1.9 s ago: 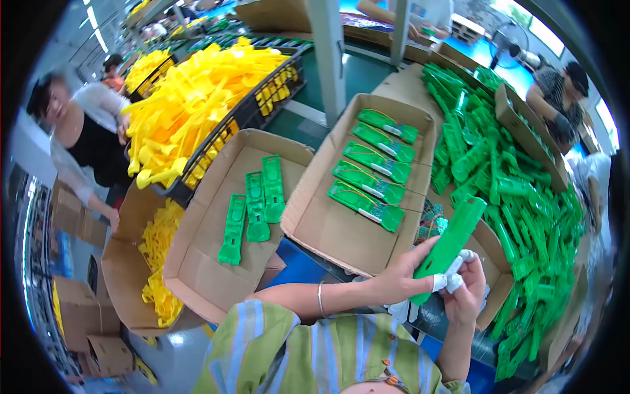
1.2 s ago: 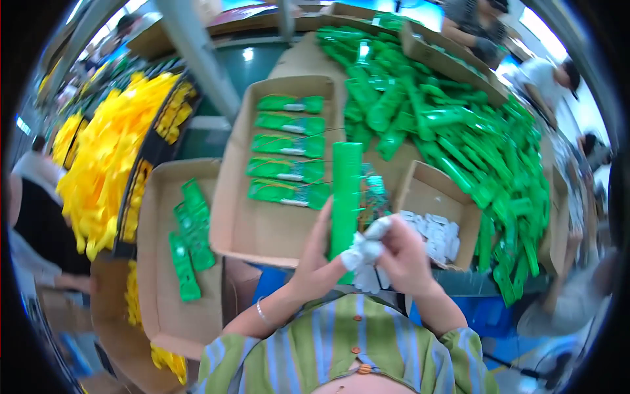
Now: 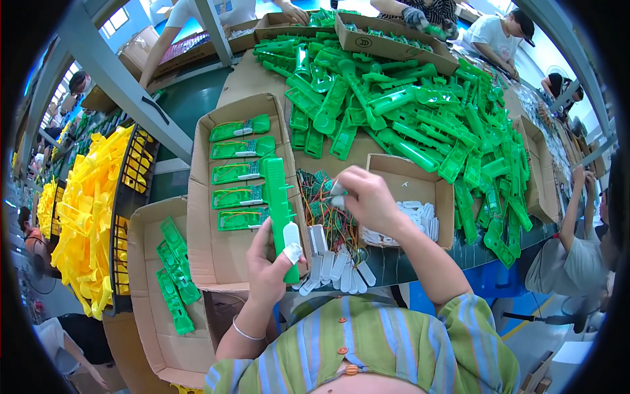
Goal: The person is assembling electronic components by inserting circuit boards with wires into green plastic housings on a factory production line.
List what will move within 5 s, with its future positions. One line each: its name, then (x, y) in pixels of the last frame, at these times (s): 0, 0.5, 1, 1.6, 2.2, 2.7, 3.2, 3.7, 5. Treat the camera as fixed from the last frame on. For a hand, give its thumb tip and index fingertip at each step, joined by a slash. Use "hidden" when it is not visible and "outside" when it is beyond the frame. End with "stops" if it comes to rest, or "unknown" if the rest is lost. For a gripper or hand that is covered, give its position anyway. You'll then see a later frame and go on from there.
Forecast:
green plastic housing: (280, 215) (262, 190) (279, 189) (288, 186) (262, 177) (291, 185) (305, 184) (317, 183) (288, 184)
white plastic clip: (291, 237) (282, 218) (276, 221) (279, 220) (268, 202) (296, 214) (301, 216) (307, 217) (280, 220)
circuit board with wires: (329, 191) (319, 208) (300, 227) hidden hidden hidden hidden (321, 226) (312, 223)
left hand: (293, 248)/(280, 214) (293, 228)/(279, 182) (273, 232)/(284, 197) (277, 236)/(295, 211) (270, 218)/(269, 178) (294, 221)/(301, 196) (351, 233)/(342, 209) (303, 231)/(324, 201) (308, 224)/(310, 191)
right hand: (345, 196)/(339, 189) (331, 207)/(326, 194) (321, 219)/(313, 207) (318, 221)/(309, 210) (308, 218)/(287, 211) (302, 248)/(301, 234) (357, 229)/(356, 220) (346, 235)/(350, 229) (333, 267)/(316, 234)

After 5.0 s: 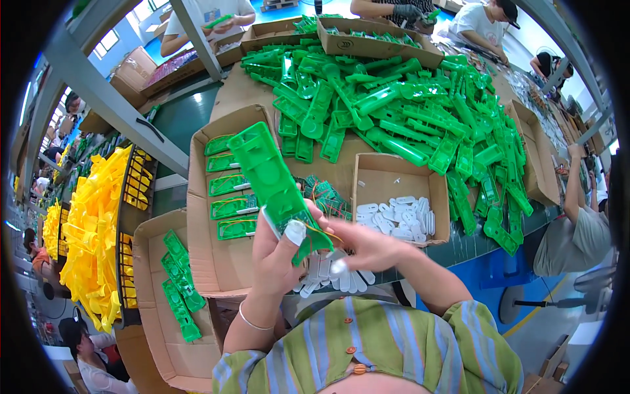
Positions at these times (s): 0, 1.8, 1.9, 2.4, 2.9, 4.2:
green plastic housing: (276, 189) (298, 194) (316, 203) (325, 228) (291, 233) (234, 221)
white plastic clip: (271, 223) (294, 231) (305, 243) (304, 257) (278, 263) hidden
circuit board with wires: (303, 225) (309, 233) (323, 243) (319, 266) (294, 269) (231, 222)
left hand: (296, 224)/(299, 194) (322, 236)/(308, 207) (328, 247)/(313, 206) (328, 272)/(319, 218) (304, 273)/(298, 235) (322, 216)/(301, 192)
right hand: (328, 266)/(310, 235) (337, 223)/(335, 198) (345, 196)/(338, 166) (327, 186)/(326, 164) (305, 207)/(296, 179) (363, 226)/(359, 204)

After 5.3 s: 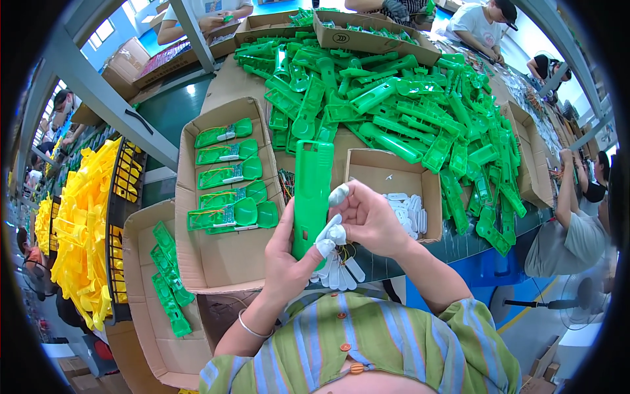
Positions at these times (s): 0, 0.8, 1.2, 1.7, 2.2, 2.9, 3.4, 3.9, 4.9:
green plastic housing: (311, 200) (298, 206) (268, 205) (273, 207) (262, 196) (286, 194) (281, 192) (282, 194) (298, 197)
white plastic clip: (329, 229) (310, 233) (279, 221) (284, 223) (272, 215) (277, 227) (271, 224) (273, 230) (292, 239)
circuit board with wires: hidden hidden hidden (313, 200) (323, 211) (294, 232) (286, 233) (288, 240) hidden
left hand: (329, 242)/(300, 194) (303, 245)/(277, 196) (284, 235)/(284, 209) (288, 237)/(282, 210) (281, 231)/(280, 198) (272, 237)/(289, 208) (263, 235)/(281, 211) (266, 243)/(288, 217) (304, 250)/(299, 212)
right hand: (334, 229)/(337, 204) (330, 222)/(326, 215) (319, 199)/(316, 190) (327, 200)/(320, 194) (339, 205)/(335, 194) (318, 222)/(312, 215) (309, 239)/(300, 227) (314, 250)/(312, 237) (319, 261)/(319, 249)

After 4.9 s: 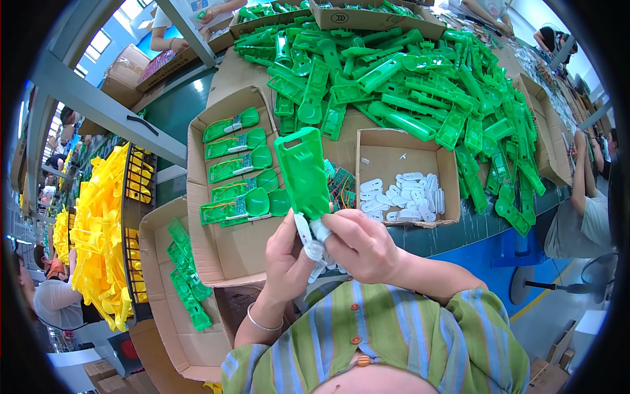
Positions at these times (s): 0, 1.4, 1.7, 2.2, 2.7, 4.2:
green plastic housing: (306, 185) (305, 184) (303, 184) (307, 182) (314, 199) (296, 188)
white plastic clip: (302, 229) (294, 225) (296, 225) (304, 226) (301, 244) (299, 238)
circuit board with wires: hidden (306, 234) (306, 232) (314, 230) (317, 246) (311, 237)
left hand: (314, 239)/(308, 200) (286, 234)/(306, 204) (286, 230)/(304, 202) (321, 233)/(316, 204) (323, 244)/(321, 221) (330, 236)/(311, 205)
right hand: (331, 250)/(330, 238) (336, 246)/(328, 227) (336, 249)/(326, 228) (341, 239)/(334, 226) (338, 250)/(339, 217) (328, 246)/(334, 224)

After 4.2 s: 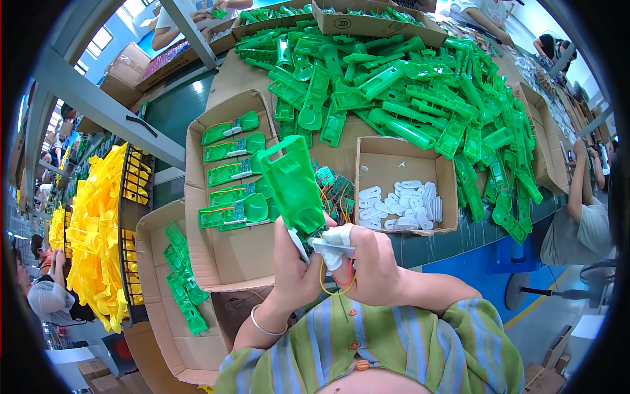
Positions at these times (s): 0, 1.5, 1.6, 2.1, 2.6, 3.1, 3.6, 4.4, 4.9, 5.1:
green plastic housing: (295, 195) (339, 232) (336, 237) (313, 229) (318, 225) (255, 228) hidden hidden hidden (248, 240)
green plastic housing: (402, 129) (402, 129) (402, 129) (402, 129) (402, 129) (402, 129) (393, 115) (353, 166) (326, 200) (313, 208)
white plastic clip: (298, 245) (320, 263) (314, 271) (297, 261) (302, 261) hidden hidden hidden hidden hidden
circuit board with wires: (310, 244) (335, 270) (330, 278) (312, 267) (319, 262) (261, 236) hidden hidden hidden hidden
left hand: (329, 244)/(311, 213) (342, 277)/(332, 223) (338, 284)/(332, 230) (323, 282)/(324, 233) (328, 273)/(324, 232) (267, 247)/(257, 225) (224, 264)/(223, 247) (385, 241)/(387, 195) (335, 234)/(341, 216) (336, 242)/(336, 220)
right hand: (328, 254)/(334, 232) (357, 185)/(347, 162) (351, 188)/(344, 163) (332, 207)/(325, 176) (337, 201)/(331, 170) (365, 157)/(364, 126) (407, 134)/(418, 123) (431, 258)/(427, 241) (472, 198)/(472, 183) (434, 199)/(431, 190)

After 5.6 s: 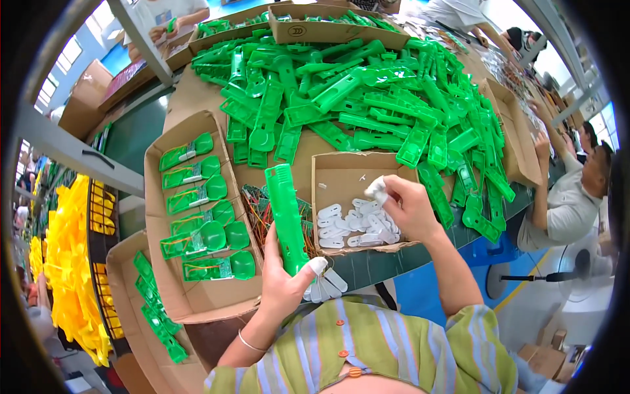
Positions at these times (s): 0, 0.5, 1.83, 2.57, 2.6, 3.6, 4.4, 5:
green plastic housing: (287, 219) (295, 233) (209, 226) (238, 219) (238, 219) (256, 218) (253, 234) (253, 233)
white plastic clip: (378, 195) (317, 254) (238, 253) (241, 255) (240, 255) (254, 265) (255, 272) (266, 275)
circuit board with wires: hidden hidden (284, 240) (253, 262) (252, 262) (267, 266) (271, 273) (279, 275)
left hand: (321, 262)/(281, 220) (325, 274)/(281, 224) (248, 266)/(240, 222) (237, 270)/(252, 242) (237, 270)/(251, 241) (275, 271)/(267, 239) (289, 276)/(277, 247) (291, 275)/(269, 246)
right hand: (387, 203)/(374, 196) (322, 256)/(323, 225) (296, 234)/(292, 223) (274, 251)/(266, 245) (274, 252)/(265, 247) (302, 276)/(295, 265) (349, 205)/(344, 191) (299, 280)/(295, 261)

